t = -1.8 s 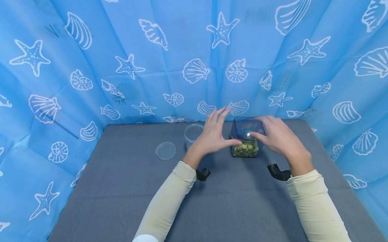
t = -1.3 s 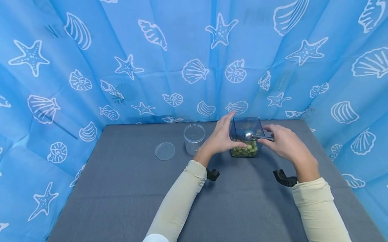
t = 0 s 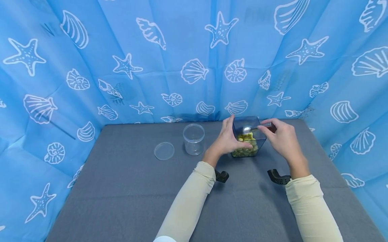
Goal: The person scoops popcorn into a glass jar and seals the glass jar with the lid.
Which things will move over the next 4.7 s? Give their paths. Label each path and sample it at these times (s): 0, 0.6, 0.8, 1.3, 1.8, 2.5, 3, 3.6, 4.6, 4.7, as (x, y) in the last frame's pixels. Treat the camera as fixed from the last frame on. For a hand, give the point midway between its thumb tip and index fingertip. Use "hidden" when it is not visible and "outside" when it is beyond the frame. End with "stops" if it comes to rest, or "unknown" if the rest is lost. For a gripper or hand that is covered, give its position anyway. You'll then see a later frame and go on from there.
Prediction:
right hand: (264, 126) (265, 116) (262, 115) (258, 115) (260, 112) (253, 117) (257, 115) (259, 115) (265, 114) (265, 113)

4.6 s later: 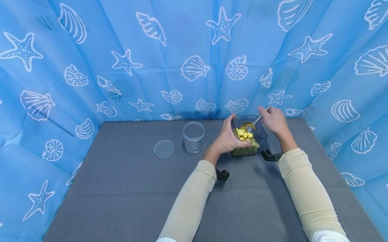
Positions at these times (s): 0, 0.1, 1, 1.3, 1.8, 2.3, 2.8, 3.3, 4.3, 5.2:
metal scoop: (250, 126) (251, 126) (251, 126) (251, 126) (252, 126) (254, 123) (254, 122) (257, 120) (261, 120) (259, 114)
right hand: (266, 113) (267, 112) (266, 112) (267, 111) (265, 110) (269, 107) (270, 108) (277, 104) (282, 105) (282, 102)

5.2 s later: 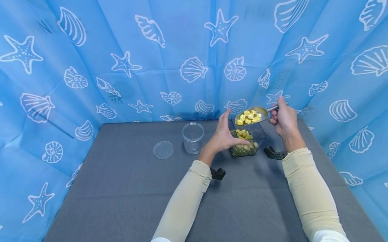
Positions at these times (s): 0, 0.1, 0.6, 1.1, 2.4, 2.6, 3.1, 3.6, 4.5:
metal scoop: (257, 114) (256, 114) (249, 110) (242, 109) (218, 116) (217, 118) (216, 120) (215, 121) (212, 122)
left hand: (243, 123) (242, 121) (235, 114) (225, 112) (202, 118) (202, 120) (205, 125) stops
right hand: (280, 102) (280, 101) (273, 99) (265, 99) (240, 106) (239, 107) (238, 109) stops

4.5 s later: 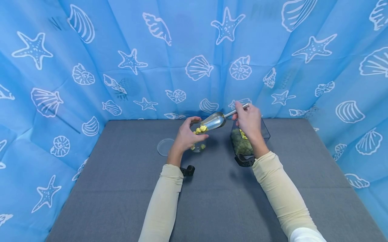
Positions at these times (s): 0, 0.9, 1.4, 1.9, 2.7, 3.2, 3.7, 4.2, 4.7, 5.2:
metal scoop: (216, 120) (222, 116) (233, 111) (244, 105) (257, 112) (253, 120) (249, 124) (249, 126) stops
left hand: (208, 127) (208, 127) (210, 126) (221, 118) (243, 120) (248, 125) stops
right hand: (240, 107) (247, 104) (260, 98) (274, 94) (279, 96) (265, 106) (258, 112) (255, 116) stops

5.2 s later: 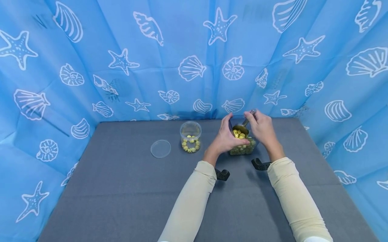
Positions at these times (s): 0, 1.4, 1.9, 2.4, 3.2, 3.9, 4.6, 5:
metal scoop: (242, 128) (244, 127) (244, 125) (246, 122) (249, 122) (255, 120) stops
right hand: (251, 116) (259, 112) (264, 112) (268, 110) (272, 109) (281, 108) (283, 111) (279, 111)

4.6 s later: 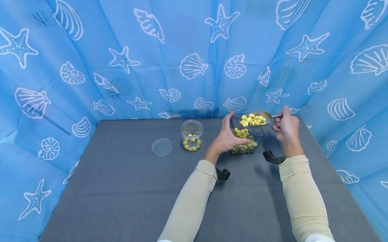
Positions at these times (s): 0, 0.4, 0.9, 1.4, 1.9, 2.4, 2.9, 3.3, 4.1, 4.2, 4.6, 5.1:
metal scoop: (260, 118) (258, 118) (259, 120) (259, 119) (258, 116) (252, 111) (238, 111) (231, 110) (217, 114) (217, 115) (215, 116) (213, 118)
right hand: (286, 110) (282, 109) (283, 110) (285, 110) (283, 108) (280, 103) (266, 104) (258, 104) (243, 107) (242, 107) (239, 107) (238, 107)

